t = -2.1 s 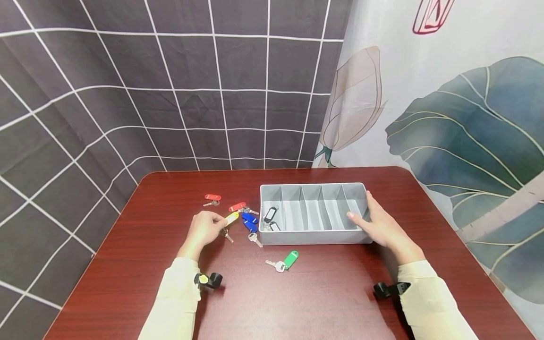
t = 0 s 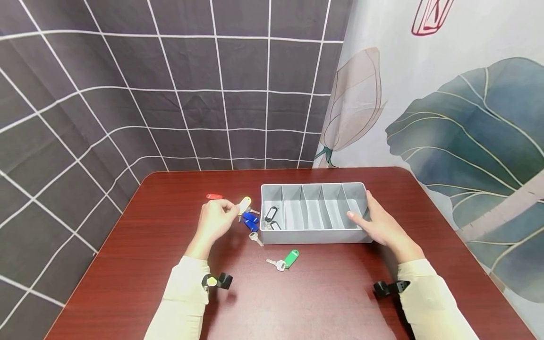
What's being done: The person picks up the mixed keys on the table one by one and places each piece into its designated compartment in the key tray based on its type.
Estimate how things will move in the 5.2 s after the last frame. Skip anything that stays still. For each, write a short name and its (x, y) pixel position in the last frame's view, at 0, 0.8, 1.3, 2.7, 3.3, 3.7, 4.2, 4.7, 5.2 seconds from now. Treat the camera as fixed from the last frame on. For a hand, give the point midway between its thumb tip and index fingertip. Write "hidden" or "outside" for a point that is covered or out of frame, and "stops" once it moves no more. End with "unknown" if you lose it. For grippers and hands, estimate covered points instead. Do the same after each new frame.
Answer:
key with yellow tag: (244, 205) (253, 206) (258, 198) (299, 187) (297, 196) (297, 198) (298, 200) (292, 212) (292, 212)
left hand: (240, 209) (249, 209) (255, 202) (297, 190) (296, 199) (297, 201) (297, 202) (294, 199) (267, 197)

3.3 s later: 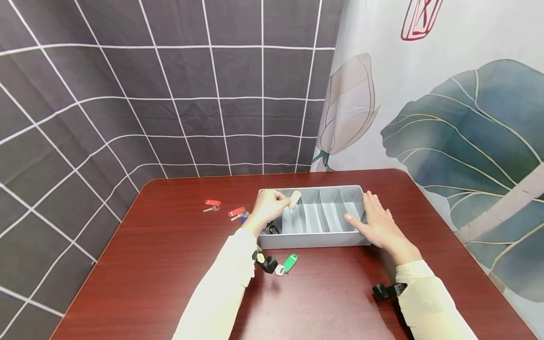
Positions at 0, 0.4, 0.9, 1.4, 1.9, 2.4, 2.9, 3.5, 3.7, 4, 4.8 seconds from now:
key with yellow tag: (294, 199) (294, 201) (295, 203) (290, 215) stops
left hand: (293, 203) (294, 204) (293, 205) (291, 202) (264, 201) (246, 213) (241, 218) (243, 221) (246, 223) (249, 226) (245, 232)

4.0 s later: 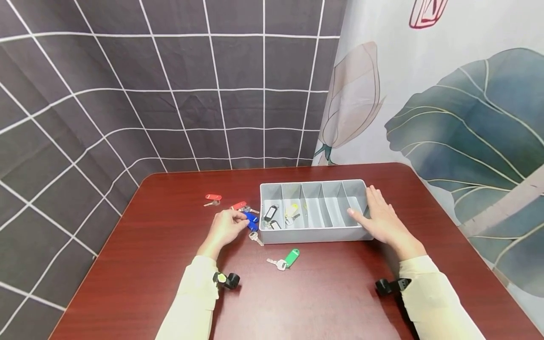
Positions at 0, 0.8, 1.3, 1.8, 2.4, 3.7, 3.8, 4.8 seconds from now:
key with blue tag: (252, 227) (248, 229) (245, 228) (244, 228) (242, 228) (242, 221) (242, 220) (242, 212)
left hand: (250, 221) (246, 227) (247, 227) (244, 231) (241, 233) (242, 220) (242, 220) (241, 210)

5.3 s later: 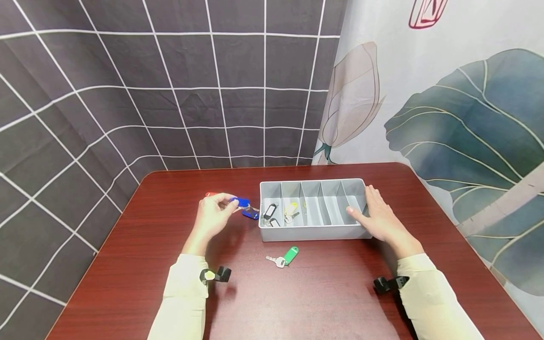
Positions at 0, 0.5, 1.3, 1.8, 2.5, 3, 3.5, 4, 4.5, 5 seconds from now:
key with blue tag: (241, 202) (242, 198) (249, 195) (267, 192) (287, 188) (301, 180) (312, 181) (307, 184) (306, 186) (308, 189)
left hand: (239, 202) (239, 197) (247, 193) (265, 191) (284, 186) (299, 178) (310, 179) (307, 183) stops

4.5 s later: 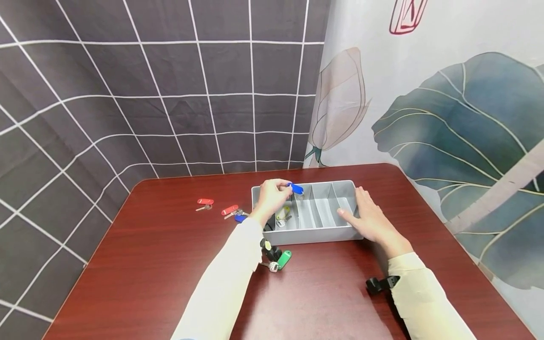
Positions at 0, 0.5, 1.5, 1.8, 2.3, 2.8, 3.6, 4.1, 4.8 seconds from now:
key with blue tag: (297, 189) (298, 192) (305, 205) stops
left hand: (295, 186) (297, 189) (297, 188) (295, 186) (281, 184) (259, 189) (238, 206) (235, 211) (243, 215)

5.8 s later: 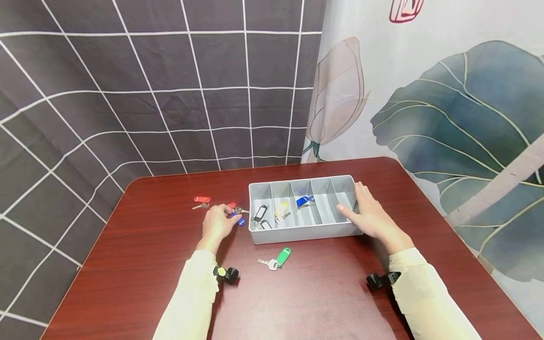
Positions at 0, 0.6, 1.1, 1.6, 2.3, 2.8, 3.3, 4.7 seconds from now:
key with blue tag: (239, 220) (234, 222) (233, 220) (232, 217) (232, 217) (231, 214) (230, 207) (228, 195)
left hand: (239, 216) (237, 216) (237, 214) (236, 220) (232, 225) (232, 214) (230, 206) (228, 194)

